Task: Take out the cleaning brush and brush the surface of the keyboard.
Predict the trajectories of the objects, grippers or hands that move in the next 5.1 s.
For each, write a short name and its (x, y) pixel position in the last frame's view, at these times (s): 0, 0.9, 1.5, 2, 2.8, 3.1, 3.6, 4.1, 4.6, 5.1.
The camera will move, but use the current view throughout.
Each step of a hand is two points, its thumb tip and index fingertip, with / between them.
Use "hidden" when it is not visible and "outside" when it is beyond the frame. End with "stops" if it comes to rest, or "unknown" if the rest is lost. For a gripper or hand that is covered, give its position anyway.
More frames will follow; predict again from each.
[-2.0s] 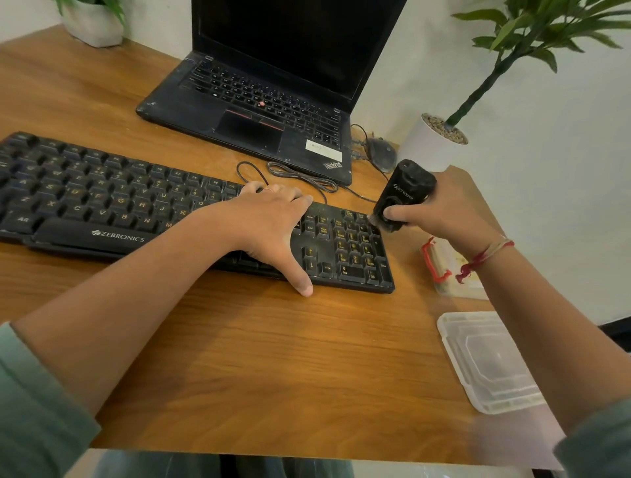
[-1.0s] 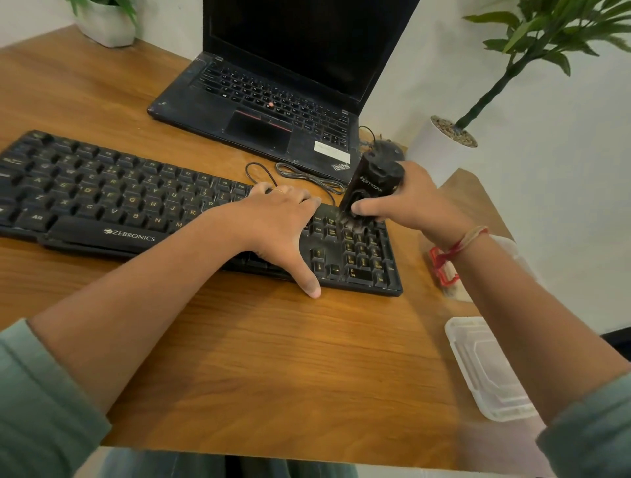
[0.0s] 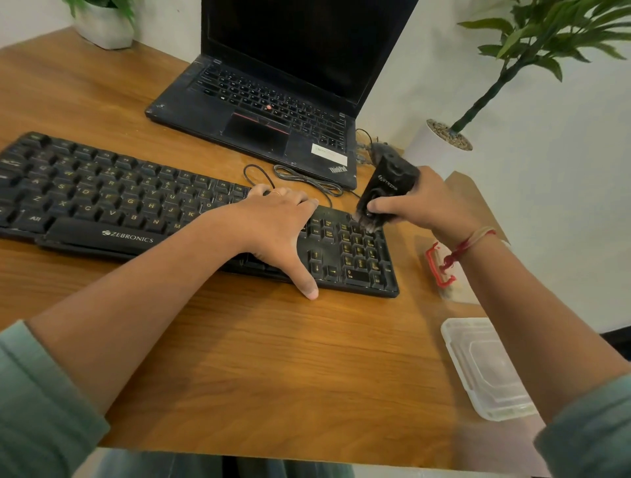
black cleaning brush: (385, 191) (386, 195) (402, 194) (408, 198) (394, 183) (366, 179) (367, 174) (406, 193) (395, 190) (405, 193)
right hand: (366, 202)/(377, 184) (368, 213)/(374, 197) (388, 205)/(397, 192) (388, 209)/(401, 196) (378, 195)/(385, 179) (351, 200)/(350, 174) (355, 193)/(350, 171) (397, 211)/(393, 193) (381, 202)/(387, 186) (384, 198)/(401, 194)

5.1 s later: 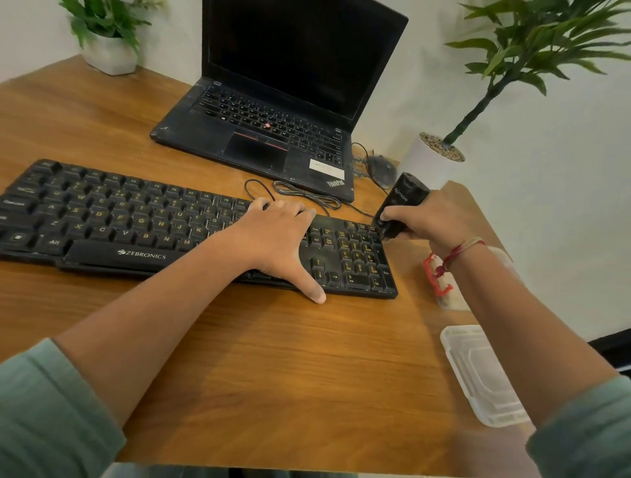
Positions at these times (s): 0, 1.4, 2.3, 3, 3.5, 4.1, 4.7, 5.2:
black cleaning brush: (400, 205) (408, 218) (442, 280) (420, 301) (426, 299) (371, 289) (349, 245) (415, 293)
left hand: (322, 299)/(315, 211) (321, 299)/(315, 208) (327, 299)/(315, 208) (297, 198)/(287, 200) (299, 198)/(286, 202) (301, 204)/(288, 212) (299, 200)/(285, 213) (297, 198)/(284, 199)
right hand: (380, 211)/(396, 206) (383, 220)/(399, 220) (415, 298)/(418, 274) (399, 319)/(390, 282) (411, 316)/(397, 281) (354, 306)/(340, 273) (330, 267)/(319, 227) (397, 315)/(385, 280)

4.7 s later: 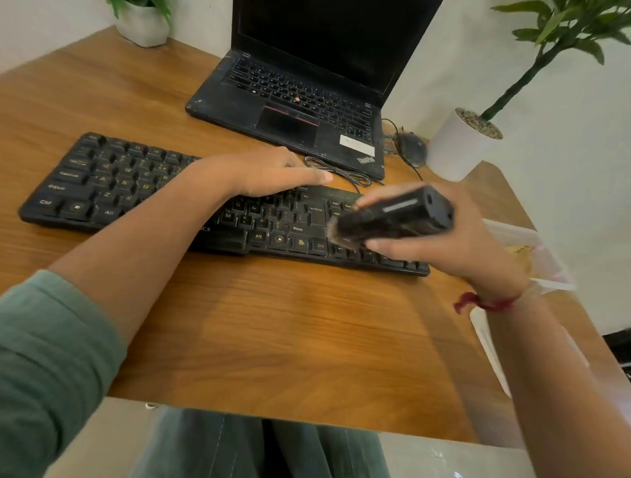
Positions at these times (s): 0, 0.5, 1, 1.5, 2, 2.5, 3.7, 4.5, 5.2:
black cleaning brush: (390, 219) (452, 270) (415, 272) (324, 276) (349, 240) (316, 257) (357, 283) (170, 264) (168, 215)
left hand: (338, 174)/(317, 189) (334, 173)/(316, 175) (334, 174)/(318, 178) (323, 210)/(317, 180) (318, 168)/(310, 171) (119, 93)/(154, 144) (110, 86)/(152, 140) (120, 90)/(164, 152) (104, 83)/(160, 151)
right hand: (371, 240)/(360, 201) (431, 291)/(421, 256) (397, 284)/(386, 252) (304, 282)/(290, 250) (325, 259)/(319, 221) (294, 271)/(283, 232) (335, 290)/(328, 252) (148, 273)/(127, 237) (140, 240)/(172, 235)

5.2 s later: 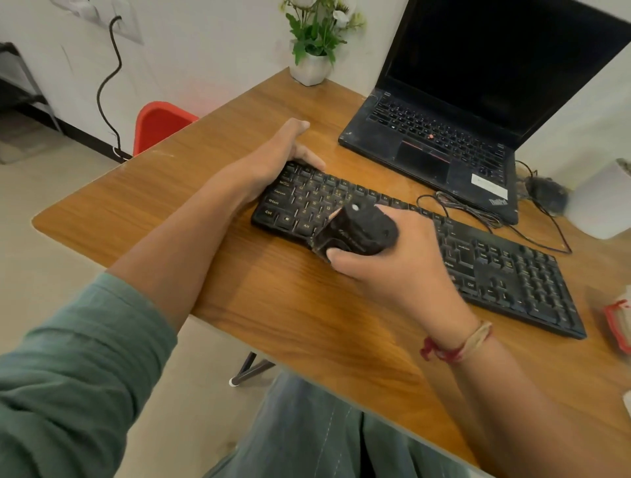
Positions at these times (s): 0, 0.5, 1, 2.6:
black cleaning brush: (353, 232) (277, 223) (309, 193) (268, 146)
left hand: (308, 122)/(325, 174) (311, 116)/(320, 168) (294, 110)/(319, 167) unknown
right hand: (328, 247)/(352, 248) (268, 237)/(270, 230) (285, 214)/(294, 186) (277, 179)/(262, 153)

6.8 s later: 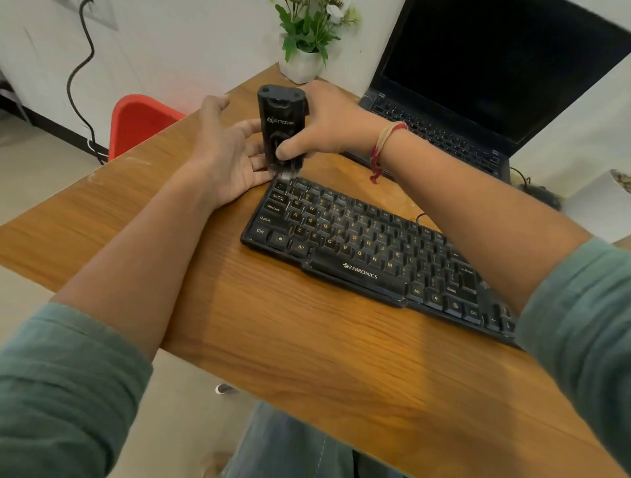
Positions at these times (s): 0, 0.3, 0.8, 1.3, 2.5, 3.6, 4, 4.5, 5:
black cleaning brush: (283, 131) (306, 121) (311, 137) (300, 136) (433, 195) (462, 211) (496, 218) (511, 235) (548, 255)
left hand: (239, 96)/(281, 122) (269, 129)/(275, 142) (273, 173)/(282, 169) (273, 174)/(282, 172) (273, 177)/(291, 169) (255, 177)/(263, 172) (237, 178)/(232, 170) (265, 175)/(276, 172) (270, 176)/(286, 172)
right hand: (277, 154)/(285, 131) (295, 142)/(299, 116) (305, 155)/(305, 135) (297, 155)/(297, 136) (436, 214)/(432, 197) (467, 233)/(474, 218) (506, 239)/(505, 218) (515, 253)/(520, 228) (548, 271)/(559, 253)

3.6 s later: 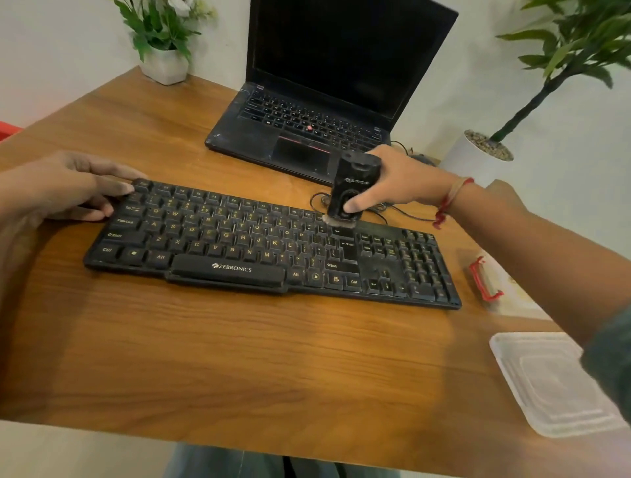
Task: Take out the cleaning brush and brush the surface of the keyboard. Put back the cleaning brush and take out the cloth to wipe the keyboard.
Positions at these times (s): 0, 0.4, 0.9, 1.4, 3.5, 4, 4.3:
black cleaning brush: (351, 188) (382, 189) (397, 202) (427, 214) (406, 332) stops
yellow cloth: hidden hidden hidden hidden (509, 271) (509, 272) (507, 229)
left hand: (121, 191)/(132, 184) (110, 195)/(107, 187) (128, 187)/(142, 182) (128, 187)/(143, 179) (109, 160)/(122, 187) unknown
right hand: (340, 209)/(347, 193) (375, 208)/(374, 188) (387, 218)/(388, 195) (411, 229)/(421, 210) (506, 287)/(507, 267) (515, 276)/(531, 289) (507, 242)/(527, 238)

